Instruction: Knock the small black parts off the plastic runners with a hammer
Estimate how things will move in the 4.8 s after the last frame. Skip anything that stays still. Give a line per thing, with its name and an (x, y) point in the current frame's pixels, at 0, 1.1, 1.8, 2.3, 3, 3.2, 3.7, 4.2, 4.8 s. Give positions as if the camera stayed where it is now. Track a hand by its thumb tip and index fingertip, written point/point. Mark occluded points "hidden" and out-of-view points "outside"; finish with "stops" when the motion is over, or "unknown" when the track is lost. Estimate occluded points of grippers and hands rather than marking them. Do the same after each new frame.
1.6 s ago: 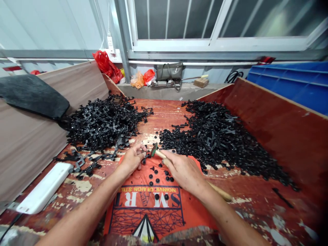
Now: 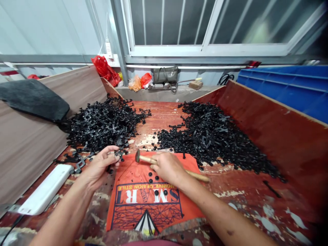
green-headed hammer with wooden handle: (149, 161) (165, 155) (152, 162) (156, 155) (154, 158) (153, 159) (165, 166) (196, 136) (189, 148)
black plastic runner: (118, 156) (134, 166) (136, 166) (138, 166) (137, 166) (138, 166) (137, 164) hidden hidden
left hand: (122, 155)/(120, 148) (141, 162)/(133, 158) (144, 161)/(136, 158) (144, 161)/(138, 159) (143, 160)/(137, 159) (144, 160)/(138, 160) (145, 161)/(141, 159) (126, 132)/(115, 120) (169, 169)/(165, 150)
right hand: (154, 164)/(154, 164) (169, 158)/(160, 150) (159, 166)/(151, 156) (160, 163)/(152, 151) (160, 165)/(152, 152) (158, 166)/(151, 154) (169, 171)/(167, 171) (196, 141)/(196, 138) (177, 153)/(177, 153)

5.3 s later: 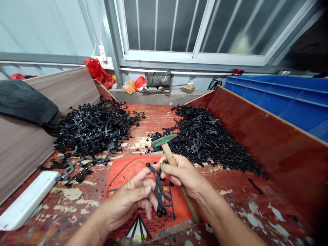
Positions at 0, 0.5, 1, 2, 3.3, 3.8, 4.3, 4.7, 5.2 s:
green-headed hammer with wooden handle: (170, 156) (162, 167) (168, 163) (161, 177) (156, 168) (153, 174) (160, 168) (156, 168) (155, 169)
black plastic runner: (158, 190) (151, 196) (125, 182) (135, 180) (136, 181) stops
left hand: (153, 187)/(157, 166) (151, 182)/(153, 182) (132, 174)/(133, 178) (140, 176)/(132, 188) (140, 174)/(134, 188) (140, 175)/(135, 188) (139, 173)/(135, 184) (139, 174)/(136, 185) (140, 174)/(138, 183)
right hand: (159, 164)/(158, 164) (155, 183)/(153, 183) (165, 169)/(157, 158) (166, 181)/(156, 172) (159, 177)/(151, 161) (158, 181)/(150, 167) (164, 174)/(157, 159) (159, 177)/(151, 161) (159, 178)/(152, 161)

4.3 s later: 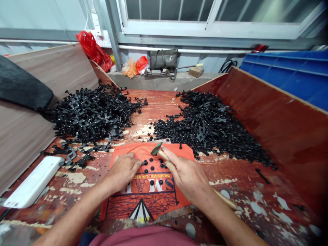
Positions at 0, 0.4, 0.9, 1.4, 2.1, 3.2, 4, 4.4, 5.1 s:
green-headed hammer with wooden handle: (164, 156) (159, 156) (159, 157) (161, 153) (157, 156) (153, 161) (172, 165) (170, 167) (165, 171)
black plastic runner: (140, 165) (140, 165) (141, 166) (134, 174) (141, 178) (135, 169) (134, 167) (138, 167) (138, 168)
left hand: (141, 160)/(138, 171) (142, 161)/(139, 171) (143, 161)/(141, 170) (139, 159)/(137, 177) (143, 171)/(140, 187) (134, 166)/(140, 158) (142, 165)/(135, 174) (145, 165)/(139, 175) (144, 167)/(140, 176)
right hand: (168, 163)/(160, 147) (163, 165)/(154, 149) (163, 165)/(155, 148) (158, 159)/(155, 159) (150, 167)/(159, 171) (160, 169)/(148, 156) (177, 172)/(168, 158) (176, 175)/(165, 161) (171, 178)/(160, 163)

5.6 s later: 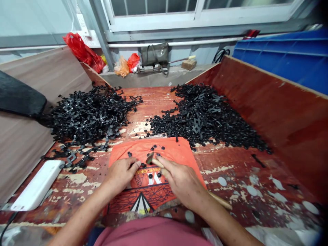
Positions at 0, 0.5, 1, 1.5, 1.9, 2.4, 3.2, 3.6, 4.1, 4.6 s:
green-headed hammer with wooden handle: (158, 163) (158, 167) (153, 165) (159, 160) (165, 158) (153, 168) (169, 157) (162, 151) (159, 153) (157, 152)
black plastic runner: (135, 164) (136, 164) (133, 164) (133, 164) (133, 163) (133, 164) (139, 153) stops
left hand: (140, 162)/(137, 170) (142, 165)/(139, 172) (139, 162)/(136, 168) (138, 162)/(136, 168) (140, 161)/(135, 168) (141, 163)/(136, 169) (145, 151)/(143, 157) (146, 152)/(144, 157) (146, 152)/(144, 158) (145, 151)/(144, 156)
right hand: (164, 169)/(154, 157) (165, 175)/(156, 160) (160, 171)/(149, 159) (162, 168)/(154, 150) (169, 164)/(160, 152) (160, 175)/(151, 159) (174, 163)/(165, 151) (167, 157)/(159, 145) (164, 159)/(156, 147) (163, 156)/(154, 145)

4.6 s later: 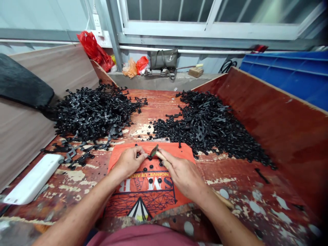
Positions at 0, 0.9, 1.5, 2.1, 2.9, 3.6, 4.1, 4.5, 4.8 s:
green-headed hammer with wooden handle: (160, 156) (158, 157) (162, 154) (171, 161) (172, 161) (169, 162) (167, 163) (168, 164) (174, 161)
black plastic runner: (140, 154) (142, 153) (138, 154) (149, 161) (144, 165) (146, 164) stops
left hand: (147, 154)/(145, 158) (145, 153)/(147, 155) (136, 163)/(138, 159) (153, 160)/(149, 148) (151, 162)/(142, 161) (153, 160)/(144, 160) (154, 161)/(145, 161) (154, 162)/(146, 162) (155, 163)/(147, 163)
right hand: (166, 161)/(158, 149) (162, 164)/(156, 150) (166, 160)/(158, 147) (170, 167)/(161, 159) (171, 167)/(166, 162) (173, 167)/(163, 156) (170, 169)/(161, 158) (173, 175)/(164, 157) (177, 171)/(171, 152)

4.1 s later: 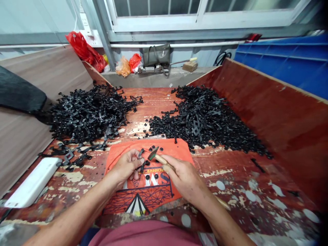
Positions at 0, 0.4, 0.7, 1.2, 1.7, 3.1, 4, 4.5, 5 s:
green-headed hammer with wooden handle: (161, 159) (161, 160) (167, 156) (164, 158) (157, 161) (158, 146) (163, 155) (150, 154) (157, 148)
black plastic runner: (142, 162) (142, 162) (143, 163) (142, 161) (141, 160) (123, 157) (138, 154) (137, 153) (135, 150)
left hand: (149, 158)/(140, 159) (149, 159)/(142, 159) (150, 159)/(143, 161) (150, 158)/(142, 159) (148, 158)/(141, 158) (130, 153)/(124, 152) (144, 153)/(138, 149) (144, 152)/(137, 149) (141, 148)/(137, 145)
right hand: (165, 164)/(156, 155) (166, 170)/(157, 153) (170, 166)/(163, 147) (169, 166)/(162, 149) (166, 169)/(157, 155) (158, 152)/(153, 145) (168, 160)/(159, 150) (158, 161)/(149, 148) (161, 154)/(154, 141)

